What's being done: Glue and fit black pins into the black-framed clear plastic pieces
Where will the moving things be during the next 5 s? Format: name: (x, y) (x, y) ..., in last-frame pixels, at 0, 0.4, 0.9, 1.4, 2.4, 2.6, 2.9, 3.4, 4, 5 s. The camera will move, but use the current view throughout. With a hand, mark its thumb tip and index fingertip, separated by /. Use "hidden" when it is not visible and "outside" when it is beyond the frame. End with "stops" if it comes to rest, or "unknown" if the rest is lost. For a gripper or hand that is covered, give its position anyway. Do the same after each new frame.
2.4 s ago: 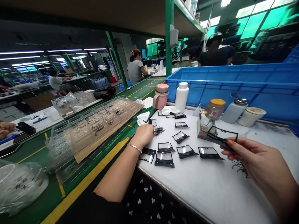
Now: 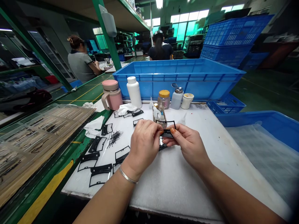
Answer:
black-framed clear plastic piece: (166, 129) (167, 128) (171, 130) (169, 130) (169, 129) (170, 128) (168, 127) (168, 128) (171, 125) (168, 128)
left hand: (159, 130)/(162, 133) (159, 130)/(162, 132) (163, 131)/(165, 131) (165, 132)/(162, 127) (163, 130)/(166, 129) (165, 132)/(167, 131) (162, 131)/(165, 130) (160, 129)/(162, 129) (160, 127)/(158, 124) (163, 131)/(164, 130)
right hand: (171, 128)/(166, 131) (166, 135)/(168, 134) (166, 135)/(172, 136) (166, 135)/(171, 135) (166, 134)/(168, 133) (166, 132)/(168, 132) (167, 132)/(163, 129) (167, 132)/(163, 129) (171, 129)/(167, 126) (168, 132)/(164, 129)

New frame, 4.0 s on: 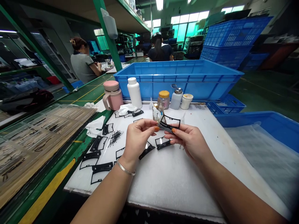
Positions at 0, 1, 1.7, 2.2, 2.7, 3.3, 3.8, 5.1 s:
black-framed clear plastic piece: (170, 124) (167, 127) (167, 128) (167, 128) (168, 130) (167, 132) stops
left hand: (159, 126)/(158, 124) (162, 130)/(163, 130) (162, 130)/(163, 129) (162, 131)/(164, 130) (162, 131)/(164, 131) (161, 132)/(159, 126) (161, 132)/(161, 130) (160, 129)/(159, 124)
right hand: (170, 129)/(166, 125) (167, 131)/(163, 128) (165, 132)/(163, 130) (165, 133)/(164, 132) (164, 135)/(165, 134) (164, 136)/(165, 136) (163, 137)/(164, 136) (170, 128)/(165, 134)

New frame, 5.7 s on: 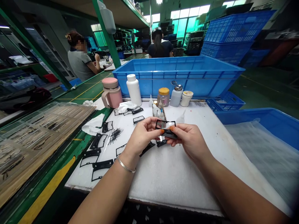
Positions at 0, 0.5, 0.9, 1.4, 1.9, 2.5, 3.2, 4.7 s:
black-framed clear plastic piece: (166, 129) (166, 129) (166, 128) (166, 128) (167, 128) (168, 129) (174, 128) (169, 131)
left hand: (165, 131)/(163, 121) (166, 132)/(164, 123) (164, 128)/(162, 126) (165, 128)/(163, 127) (166, 129)/(164, 127) (164, 128)/(163, 120) (169, 133)/(174, 127) (166, 130)/(165, 126)
right hand: (169, 126)/(166, 133) (169, 127)/(166, 134) (166, 131)/(163, 130) (166, 132)/(164, 130) (166, 131)/(165, 131) (174, 123)/(173, 136) (178, 122)/(178, 134) (174, 126)/(172, 124)

